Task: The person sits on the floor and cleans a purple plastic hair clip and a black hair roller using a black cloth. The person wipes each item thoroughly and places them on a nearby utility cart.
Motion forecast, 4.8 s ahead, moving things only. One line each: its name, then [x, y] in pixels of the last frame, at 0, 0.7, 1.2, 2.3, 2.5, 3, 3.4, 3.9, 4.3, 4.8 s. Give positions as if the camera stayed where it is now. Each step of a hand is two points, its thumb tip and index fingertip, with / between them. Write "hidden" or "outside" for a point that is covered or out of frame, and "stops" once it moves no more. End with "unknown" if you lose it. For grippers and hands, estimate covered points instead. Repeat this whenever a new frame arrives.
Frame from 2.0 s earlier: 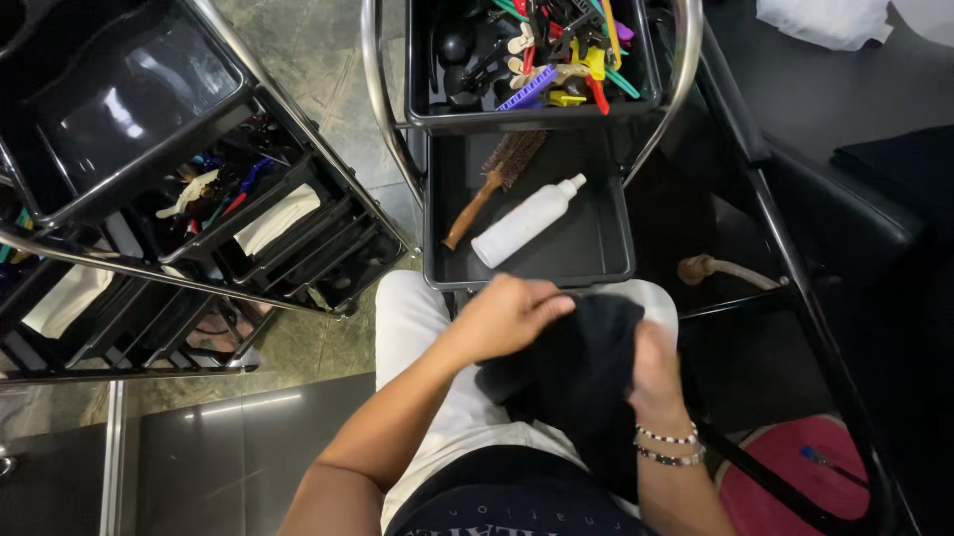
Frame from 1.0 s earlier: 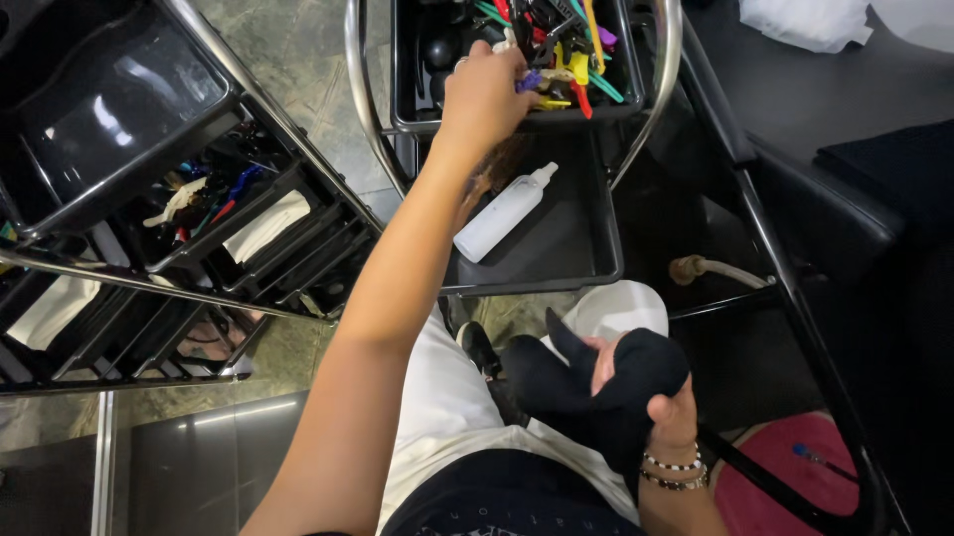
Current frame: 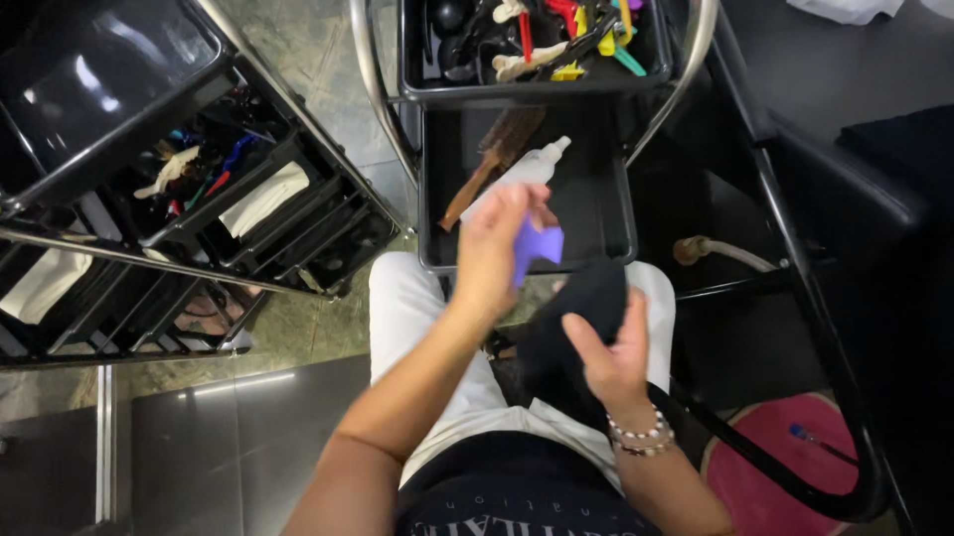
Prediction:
black cloth: [566, 339] [550, 331] [552, 351] [547, 351] [536, 353] [537, 364] [549, 365] [558, 360] [542, 341] [549, 345]
purple plastic hair clip: [537, 246] [544, 266] [549, 265] [543, 263] [537, 264] [527, 260] [512, 257] [538, 306] [541, 279] [543, 284]
left hand: [525, 188]/[546, 191] [526, 252]/[564, 229] [542, 271]/[565, 238] [528, 262]/[565, 231] [513, 249]/[552, 215] [550, 258]/[530, 217] [522, 245]/[525, 247] [538, 258]/[542, 232] [525, 256]/[565, 225] [524, 266]/[564, 231]
right hand: [561, 325]/[586, 296] [552, 316]/[551, 302] [566, 310]/[571, 276] [561, 301]/[563, 269] [547, 316]/[548, 284] [526, 325]/[529, 294] [560, 326]/[572, 291] [576, 309]/[576, 276] [535, 331]/[558, 283] [550, 314]/[552, 296]

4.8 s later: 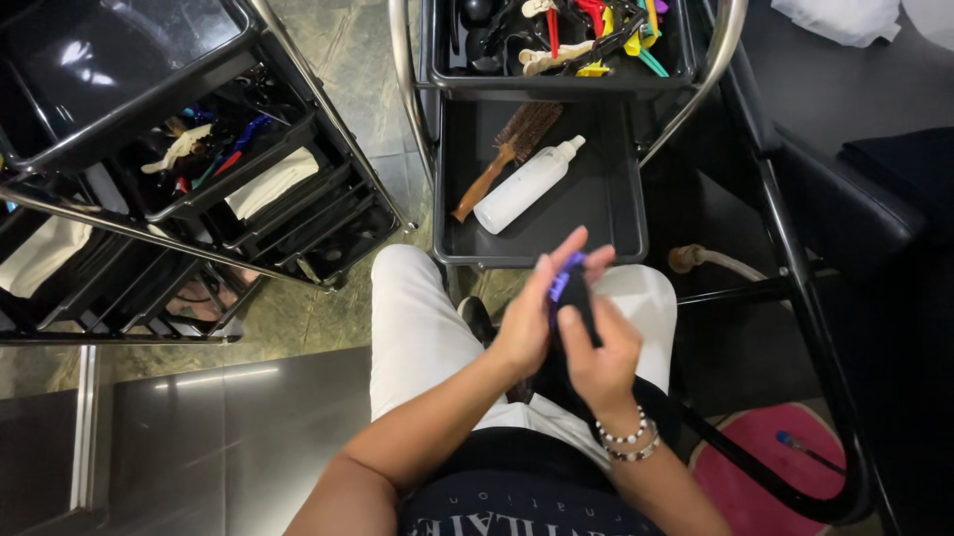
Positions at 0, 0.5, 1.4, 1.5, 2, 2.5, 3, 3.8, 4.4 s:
left hand: [545, 260]/[583, 228] [554, 266]/[586, 239] [549, 261]/[576, 237] [554, 270]/[582, 243] [554, 270]/[588, 248] [551, 269]/[587, 247] [562, 265]/[601, 245] [553, 254]/[592, 238] [534, 252]/[587, 240]
right hand: [565, 309]/[568, 291] [577, 300]/[575, 297] [575, 291]/[571, 300] [579, 282]/[574, 301] [583, 288]/[578, 307] [575, 289]/[570, 312] [584, 297]/[578, 307] [558, 313]/[554, 326] [555, 312]/[554, 323]

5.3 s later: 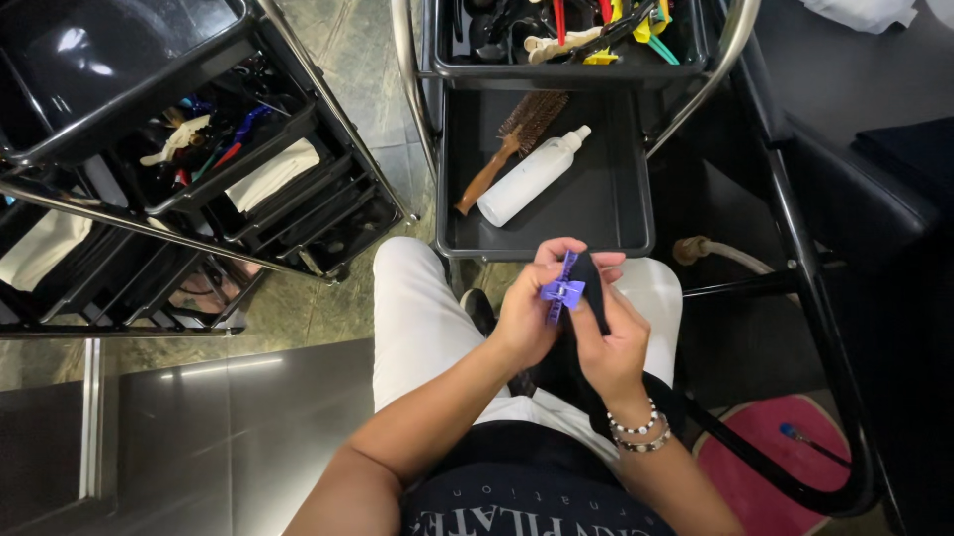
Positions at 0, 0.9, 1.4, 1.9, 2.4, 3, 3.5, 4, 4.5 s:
black cloth: [566, 354] [560, 349] [571, 354] [579, 352] [575, 359] [587, 347] [579, 358] [570, 341] [566, 348]
purple plastic hair clip: [562, 289] [550, 283] [568, 298] [562, 287] [571, 297] [569, 289] [574, 298] [538, 275] [550, 284]
left hand: [558, 266]/[574, 246] [547, 245]/[564, 262] [570, 268]/[567, 293] [548, 258]/[555, 280] [571, 270]/[568, 288] [564, 266]/[565, 277] [572, 274]/[569, 287] [498, 239]/[535, 261] [514, 250]/[543, 272]
right hand: [571, 290]/[569, 283] [570, 305]/[580, 270] [593, 298]/[587, 286] [614, 294]/[613, 274] [594, 298]/[585, 308] [615, 274]/[596, 270] [593, 290]/[585, 304] [597, 283]/[576, 285] [567, 293]/[576, 270]

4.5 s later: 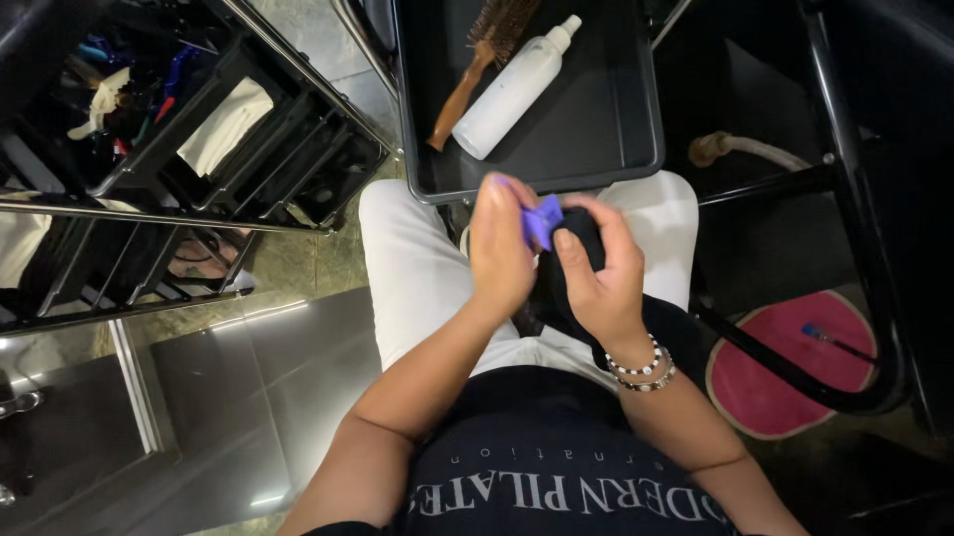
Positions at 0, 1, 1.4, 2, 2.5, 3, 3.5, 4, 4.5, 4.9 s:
black cloth: [563, 290] [559, 309] [554, 296] [579, 286] [564, 297] [572, 285] [566, 278] [551, 292] [542, 288] [547, 280]
purple plastic hair clip: [538, 220] [542, 238] [531, 221] [543, 236] [541, 177] [573, 202] [511, 225] [539, 229] [532, 224] [536, 247]
left hand: [490, 186]/[529, 207] [524, 203]/[535, 229] [483, 172]/[522, 202] [513, 178]/[540, 219] [559, 206]/[548, 168] [548, 211]/[561, 202] [432, 162]/[529, 208] [517, 187]/[527, 223] [502, 176]/[511, 227] [524, 198]/[517, 243]
right hand: [560, 227]/[569, 198] [567, 271]/[562, 255] [530, 296]/[532, 279] [611, 211]/[608, 191] [549, 236]/[552, 209] [586, 229]/[611, 173] [545, 262]/[567, 224] [545, 263]/[535, 235] [535, 262]/[524, 243] [552, 227]/[549, 204]

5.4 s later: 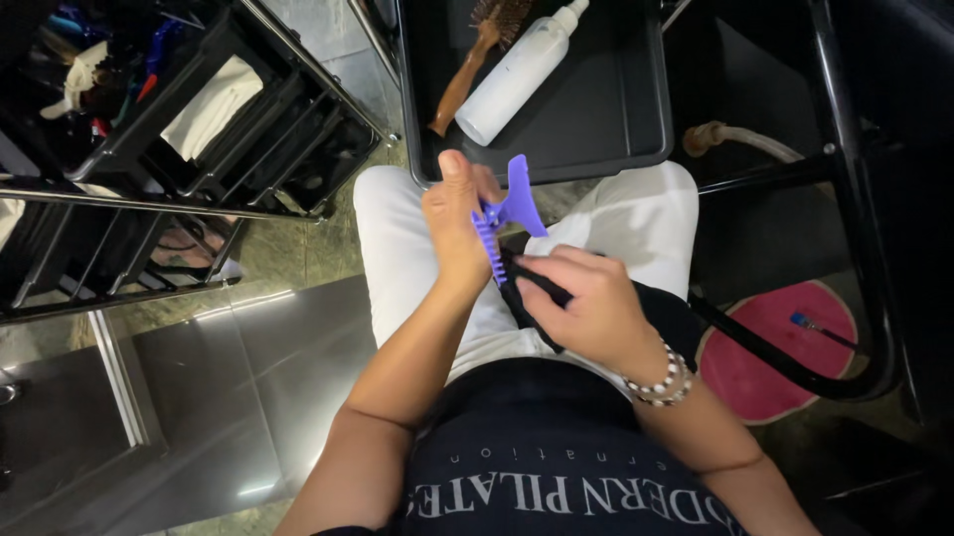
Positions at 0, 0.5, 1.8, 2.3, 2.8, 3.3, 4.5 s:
black cloth: [537, 295] [563, 306] [535, 298] [562, 293] [603, 267] [617, 284] [649, 270]
purple plastic hair clip: [507, 213] [516, 250] [514, 223] [541, 221] [567, 219] [560, 195] [585, 74]
left hand: [447, 151]/[493, 213] [443, 170]/[505, 240] [477, 165]/[500, 215] [554, 163]/[579, 169] [571, 189]/[572, 172] [546, 130]/[588, 135] [578, 84]/[567, 76]
right hand: [517, 276]/[513, 263] [563, 323]/[549, 293] [532, 268]/[533, 249] [581, 172]/[568, 128] [656, 138]/[662, 102] [565, 211]/[572, 169] [623, 123]/[650, 62]

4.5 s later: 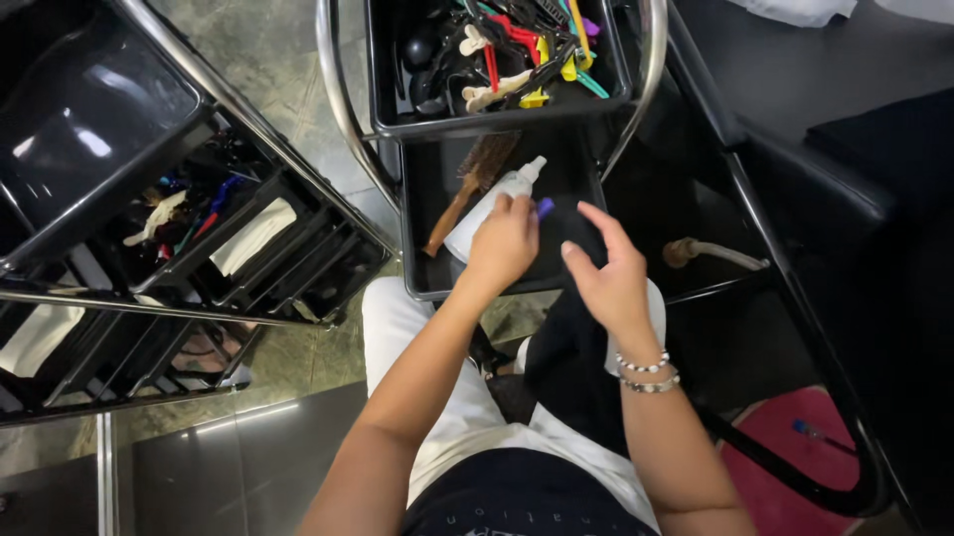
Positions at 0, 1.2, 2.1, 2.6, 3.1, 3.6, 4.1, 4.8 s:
black cloth: [574, 365] [574, 365] [603, 335] [508, 326] [482, 344] [475, 364] [477, 380] [469, 392]
purple plastic hair clip: [543, 208] [509, 232] stops
black hair roller: hidden hidden [527, 106] [494, 269] [460, 285] [461, 310] [500, 310] [492, 320]
left hand: [537, 216]/[530, 209] [521, 75]/[556, 70] [517, 105]/[484, 126] [498, 268]/[490, 300] [437, 243]/[473, 285] [449, 253]/[478, 292] [481, 274]/[515, 282] [483, 292]/[514, 299]
right hand: [567, 244]/[581, 202] [572, 287]/[584, 272] [676, 271]/[680, 263] [472, 347]/[509, 305] [479, 343]/[485, 308] [496, 341]/[489, 310] [495, 350]/[481, 318] [493, 389]/[470, 357]

